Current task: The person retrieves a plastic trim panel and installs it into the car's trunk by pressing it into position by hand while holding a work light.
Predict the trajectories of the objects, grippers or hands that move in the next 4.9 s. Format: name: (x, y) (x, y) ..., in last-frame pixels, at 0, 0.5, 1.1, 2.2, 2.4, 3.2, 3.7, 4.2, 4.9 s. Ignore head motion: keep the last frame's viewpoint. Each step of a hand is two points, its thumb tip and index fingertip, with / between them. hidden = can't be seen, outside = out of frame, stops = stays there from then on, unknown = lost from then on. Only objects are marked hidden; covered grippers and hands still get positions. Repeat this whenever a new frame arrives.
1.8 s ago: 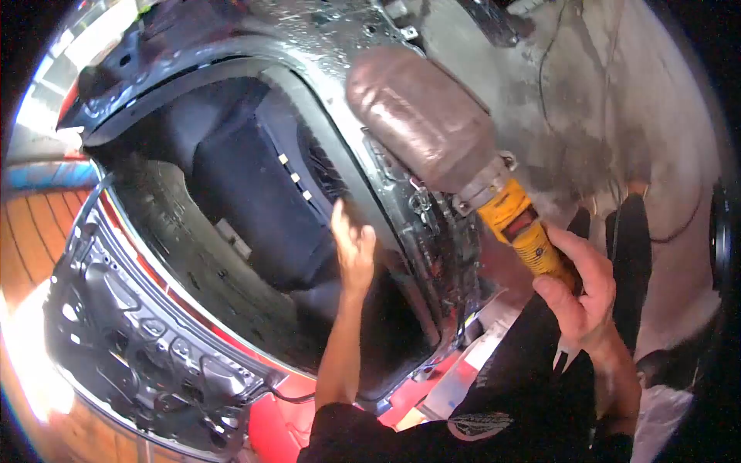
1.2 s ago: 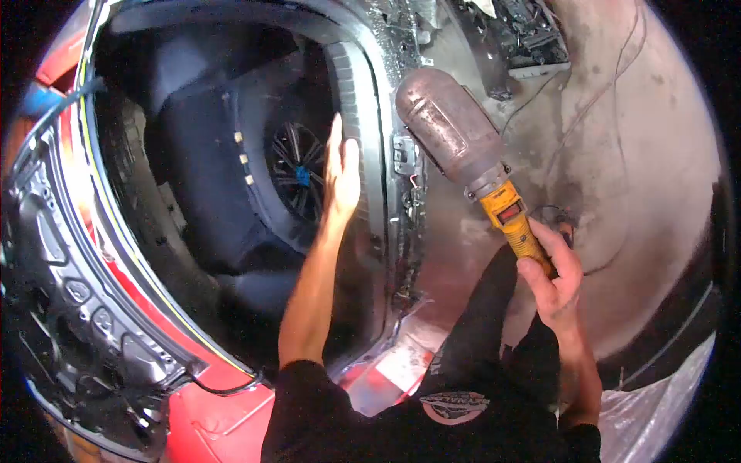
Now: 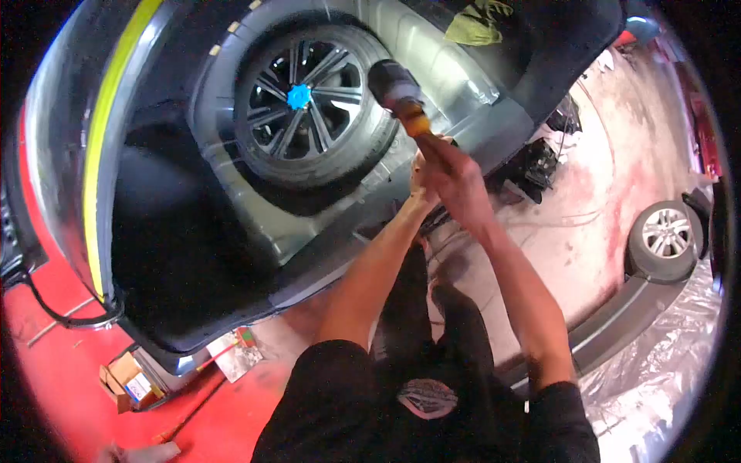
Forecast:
yellow-handled corded work light: (410, 112) (358, 110) (316, 72) stops
long black plastic trim panel: (399, 194) (394, 187) (417, 185) (427, 64) (402, 44) (405, 81) (411, 107) (401, 112) (361, 120)
left hand: (454, 145)/(440, 134) (413, 209)/(407, 180) (420, 205)/(401, 167) (413, 45)/(376, 37) (388, 64)/(355, 52) (338, 104)/(315, 99) (346, 125)/(324, 111) (344, 124)/(324, 109) (275, 163)/(271, 150)
right hand: (432, 165)/(425, 136) (362, 150)/(362, 133) (471, 132)/(464, 120) outside outside (459, 23)/(449, 12) (483, 88)/(438, 40) (476, 92)/(421, 46) (458, 49)/(457, 34)

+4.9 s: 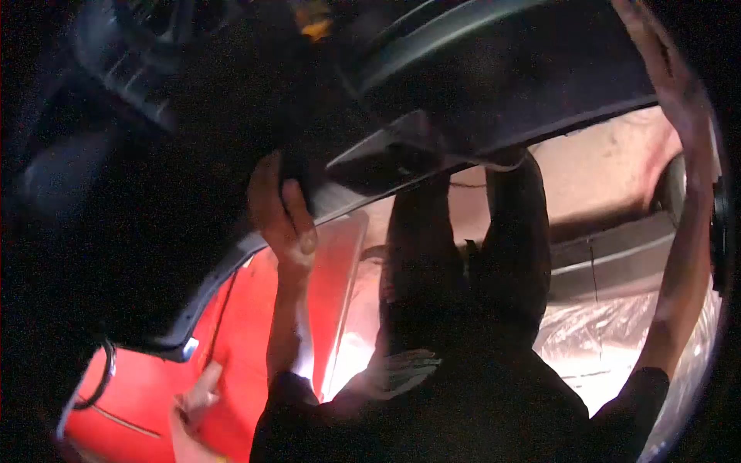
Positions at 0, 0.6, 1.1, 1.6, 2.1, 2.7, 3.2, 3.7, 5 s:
long black plastic trim panel: (423, 104) (352, 168) (364, 184) (393, 195) (434, 166) (458, 193) (455, 175) (453, 175) (441, 71)
left hand: (291, 181)/(274, 156) (292, 187)/(280, 175) (328, 220)/(272, 207) (372, 217)/(317, 194) (386, 217)/(342, 192) (371, 208)/(364, 209) (362, 206)/(356, 201) (366, 203)/(360, 200) (454, 148)/(424, 86)

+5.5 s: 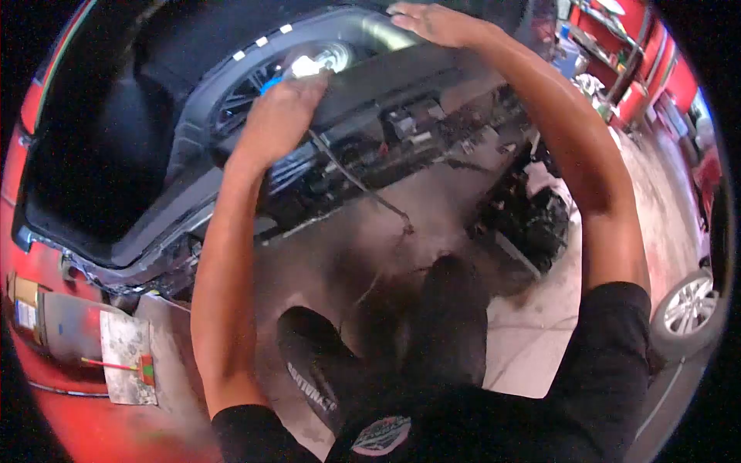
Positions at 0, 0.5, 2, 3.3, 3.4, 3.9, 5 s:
long black plastic trim panel: (330, 102) (313, 108) (241, 156) (293, 112) (295, 112) (314, 100) (333, 87)
left hand: (316, 88)/(317, 89) (295, 79)/(294, 74) (135, 169)/(137, 164) (188, 168)/(189, 161) (189, 168)/(189, 161) (188, 163)/(194, 155) (395, 71)/(371, 57)
right hand: (387, 23)/(379, 11) outside (334, 45)/(334, 44) (422, 21)/(438, 31) (417, 21)/(436, 34) (419, 5)/(444, 24) (395, 19)/(393, 7)

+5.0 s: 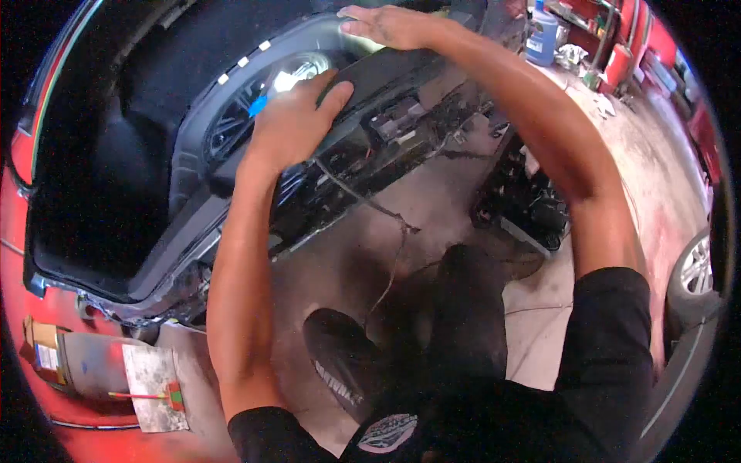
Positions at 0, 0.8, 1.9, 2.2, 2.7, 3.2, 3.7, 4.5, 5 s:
long black plastic trim panel: (301, 113) (303, 113) (315, 106) (312, 106) (264, 151) (277, 143) (274, 141) (260, 149) (263, 154)
left hand: (351, 91)/(330, 79) (354, 91)/(326, 76) (366, 98)/(328, 77) (360, 101)/(334, 76) (198, 189)/(195, 171) (87, 174)/(98, 182) (164, 156)/(164, 141) (227, 141)/(213, 127) (230, 142)/(227, 139)
right hand: (350, 34)/(348, 20) (361, 25)/(360, 17) (393, 23)/(420, 31) (383, 31)/(408, 40) (388, 33)/(404, 28) (396, 26)/(411, 23) (402, 28)/(409, 24) (214, 36)/(244, 22) (263, 102)/(272, 86)

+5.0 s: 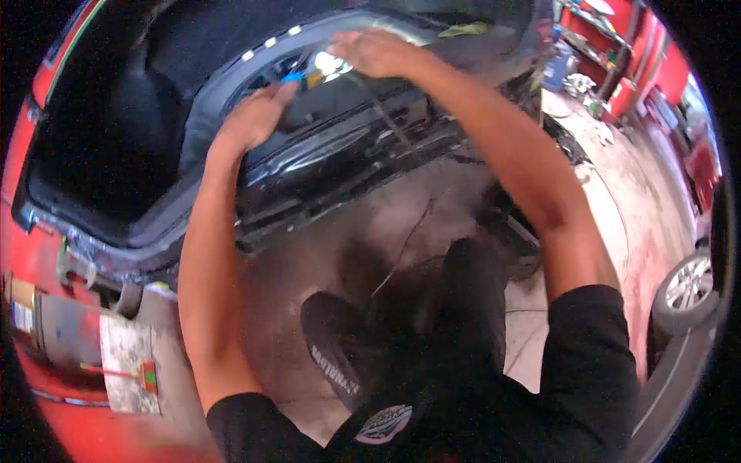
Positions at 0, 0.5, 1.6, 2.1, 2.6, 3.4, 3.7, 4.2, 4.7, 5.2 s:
long black plastic trim panel: (315, 106) hidden (345, 85) (393, 68) (401, 56) (404, 47) (416, 40) (408, 47) (416, 45) (415, 49)

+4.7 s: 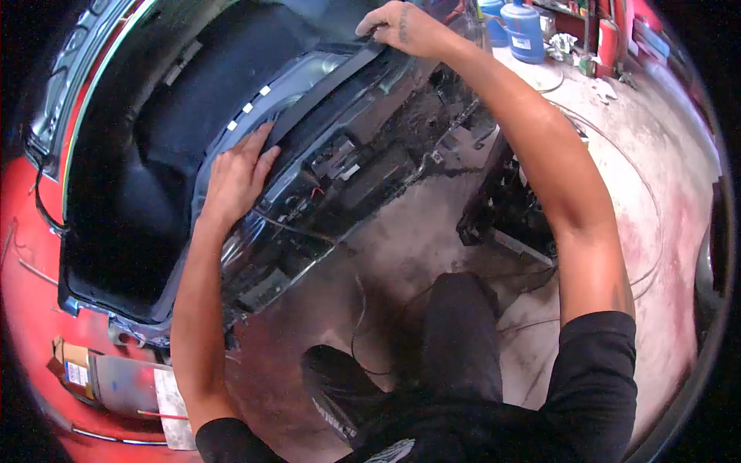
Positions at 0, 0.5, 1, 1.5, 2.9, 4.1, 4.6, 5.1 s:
long black plastic trim panel: (281, 123) (281, 128) (280, 134) (280, 135) (294, 125) (275, 158) (280, 166) hidden
left hand: (272, 151)/(267, 125) (274, 150)/(267, 126) (277, 157)/(269, 130) (278, 157)/(271, 128) (363, 80)/(352, 60) (360, 77)/(346, 72) (360, 77)/(350, 72) unknown
right hand: (379, 32)/(366, 29) (391, 63)/(391, 69) (389, 60)/(397, 70) (382, 33)/(395, 31) (383, 42)/(378, 47) (343, 30)/(353, 32) (335, 49)/(330, 40) unknown

